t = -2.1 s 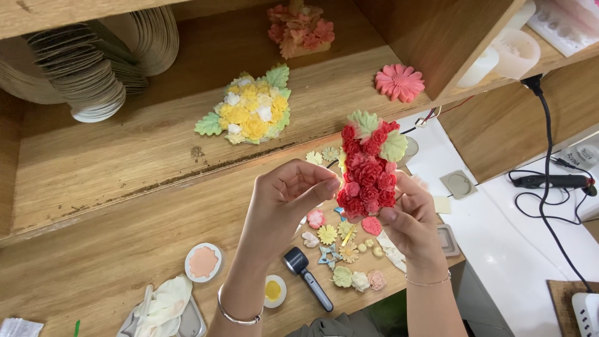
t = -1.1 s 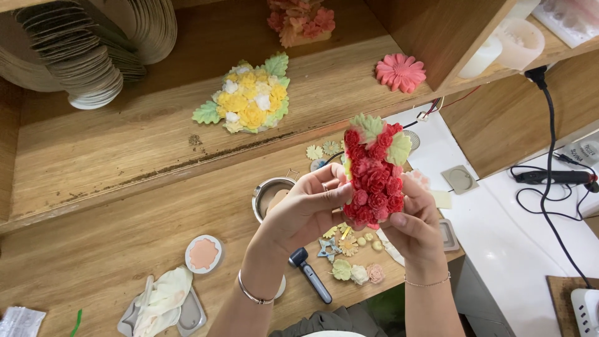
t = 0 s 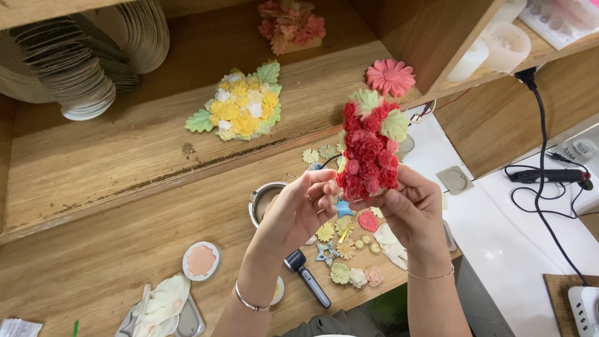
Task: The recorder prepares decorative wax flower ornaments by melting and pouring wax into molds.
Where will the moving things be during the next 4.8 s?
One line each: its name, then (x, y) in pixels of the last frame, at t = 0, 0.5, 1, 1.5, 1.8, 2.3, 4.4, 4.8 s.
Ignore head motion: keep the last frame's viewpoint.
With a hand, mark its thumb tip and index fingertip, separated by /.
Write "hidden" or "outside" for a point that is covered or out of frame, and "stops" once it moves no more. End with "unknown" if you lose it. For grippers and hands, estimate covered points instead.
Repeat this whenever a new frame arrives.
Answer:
red wax flower arrangement: (371, 150) (357, 89) (344, 96) (327, 96) (332, 144) stops
white latex glove: (169, 298) (169, 298) (169, 298) (169, 298) (169, 298) (169, 298) (143, 313) (237, 313)
stained white latex glove: (152, 323) hidden hidden hidden hidden hidden hidden outside
left hand: (305, 176)/(331, 175) (292, 245)/(306, 238) (274, 268)/(283, 260) (263, 270)/(272, 263) (230, 262)/(233, 286) (330, 317)/(341, 278) (139, 301)/(138, 301) (220, 311)/(224, 311)
right hand: (390, 191)/(373, 168) (387, 123)/(359, 120) (383, 121)/(354, 125) (370, 121)/(351, 134) (397, 143)/(364, 162) (328, 252)/(291, 244) (425, 313)/(418, 283) (277, 308)/(265, 307)

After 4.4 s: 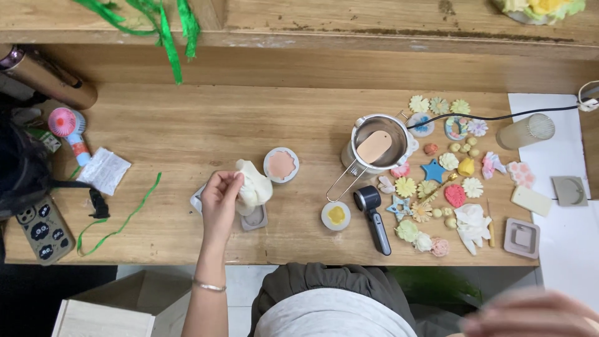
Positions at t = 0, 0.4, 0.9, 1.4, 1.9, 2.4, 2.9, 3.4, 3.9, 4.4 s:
white latex glove: (253, 184) (345, 216) (413, 233) (438, 217) (431, 231) (428, 220) (424, 227) (425, 236) (404, 224) (415, 217)
stained white latex glove: hidden (305, 246) (320, 232) (289, 222) stops
left hand: (238, 176)/(237, 176) (331, 208)/(331, 210) (360, 221)/(355, 218) (426, 241)/(414, 227) (432, 240)/(418, 235) (420, 247)/(413, 242) (431, 267)/(421, 260) (429, 259)/(421, 246) (411, 238)/(399, 235) (429, 261)/(423, 260)
right hand: (584, 289)/(588, 258) (368, 230)/(355, 226) (459, 243)/(456, 245) (465, 234)/(454, 233) (441, 241)/(430, 240) (424, 235)/(416, 232) (431, 238)/(422, 229) (428, 237)/(414, 238) (393, 240)/(387, 239) (418, 223)/(410, 221)

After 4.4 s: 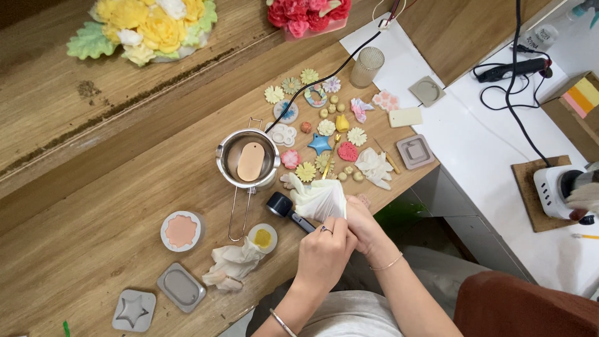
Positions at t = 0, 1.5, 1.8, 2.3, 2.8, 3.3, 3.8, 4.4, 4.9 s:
white latex glove: (320, 198) (349, 213) (350, 195) (358, 189) (352, 186) (365, 202) (368, 215) (381, 200) (366, 180)
left hand: (347, 232)/(340, 236) (332, 193)/(328, 188) (371, 232)/(360, 221) (364, 243)/(361, 235) (367, 255)/(359, 246) (317, 192)/(298, 178) (313, 172)/(315, 173) (309, 194)/(313, 200) (377, 228)/(371, 213)
right hand: (329, 198)/(322, 200) (361, 211)/(344, 208) (362, 204)/(350, 202) (352, 203)/(349, 189) (346, 200)/(341, 191) (382, 187)/(357, 164) (386, 212)/(361, 196) (409, 189)/(380, 172) (385, 179)/(357, 169)

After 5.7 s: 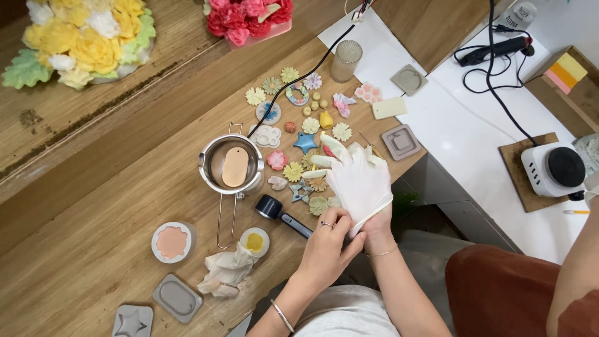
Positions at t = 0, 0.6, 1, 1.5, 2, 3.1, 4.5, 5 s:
white latex glove: (358, 183) (348, 188) (341, 176) (346, 183) (350, 184) (343, 177) (353, 197) (354, 179)
left hand: (363, 236)/(350, 227) (368, 218)/(350, 188) (357, 209)/(351, 204) (337, 204)/(328, 204) (340, 211)/(336, 214) (334, 207)/(330, 195) (332, 192)/(333, 201) (357, 206)/(347, 195)
right hand: (381, 170)/(362, 157) (362, 180)/(339, 174) (338, 194)/(330, 191) (331, 204)/(326, 202) (336, 216)/(337, 220) (343, 159)/(327, 141) (334, 186)/(323, 184) (367, 146)/(324, 123)

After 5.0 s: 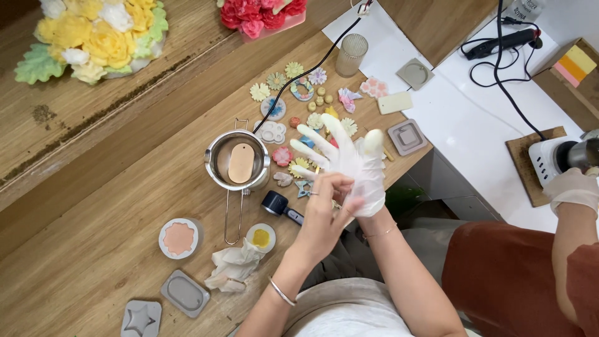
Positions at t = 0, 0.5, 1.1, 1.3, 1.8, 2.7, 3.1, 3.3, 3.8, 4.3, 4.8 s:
white latex glove: (356, 171) (358, 167) (337, 174) (342, 175) (345, 168) (396, 160) (355, 160) (342, 157) (345, 177) (360, 170) (360, 158)
left hand: (358, 198)/(348, 187) (373, 225)/(361, 219) (345, 221)/(341, 222) (352, 229)/(346, 230) (341, 210)/(341, 214) (375, 223)/(378, 210) (393, 234)/(385, 226) (383, 217)/(371, 207) (383, 230)/(374, 226) (362, 222)/(328, 183) (383, 229)/(369, 196)
right hand: (369, 137)/(324, 116) (390, 125)/(341, 105) (343, 134)/(310, 131) (361, 133)/(319, 115) (367, 133)/(337, 110) (427, 127)/(406, 94) (373, 126)/(346, 101) (344, 133)/(330, 106) (336, 147)/(326, 131) (402, 126)/(353, 90) (402, 111)/(353, 76)

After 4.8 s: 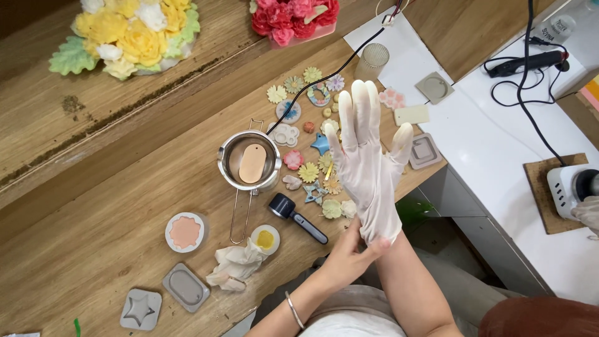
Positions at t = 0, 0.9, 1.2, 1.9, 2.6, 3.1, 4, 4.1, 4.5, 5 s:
small gold spoon: (329, 169) (331, 146) (336, 142) (252, 165) (279, 134) (303, 141) (276, 149) (267, 157) (253, 150) (254, 156)
peach oval wax tablet: (252, 163) (252, 163) (252, 163) (252, 163) (252, 163) (246, 159) (235, 152) (228, 155) (231, 148) (246, 142)
left hand: (386, 241)/(374, 206) (273, 258)/(268, 250) (278, 252)/(273, 245) (244, 224)/(215, 212) (244, 165)/(238, 163) (251, 150)/(253, 155) (230, 155)/(227, 149) (222, 156)/(222, 148) (223, 147)/(221, 134) (247, 154)/(236, 140)
right hand: (416, 125)/(369, 86) (322, 162)/(335, 170) (338, 153)/(337, 162) (256, 179)/(251, 170) (304, 121)/(294, 121) (344, 131)/(331, 132) (302, 134)/(292, 134) (282, 139)/(275, 139) (255, 118)/(253, 102) (248, 146)/(244, 138)

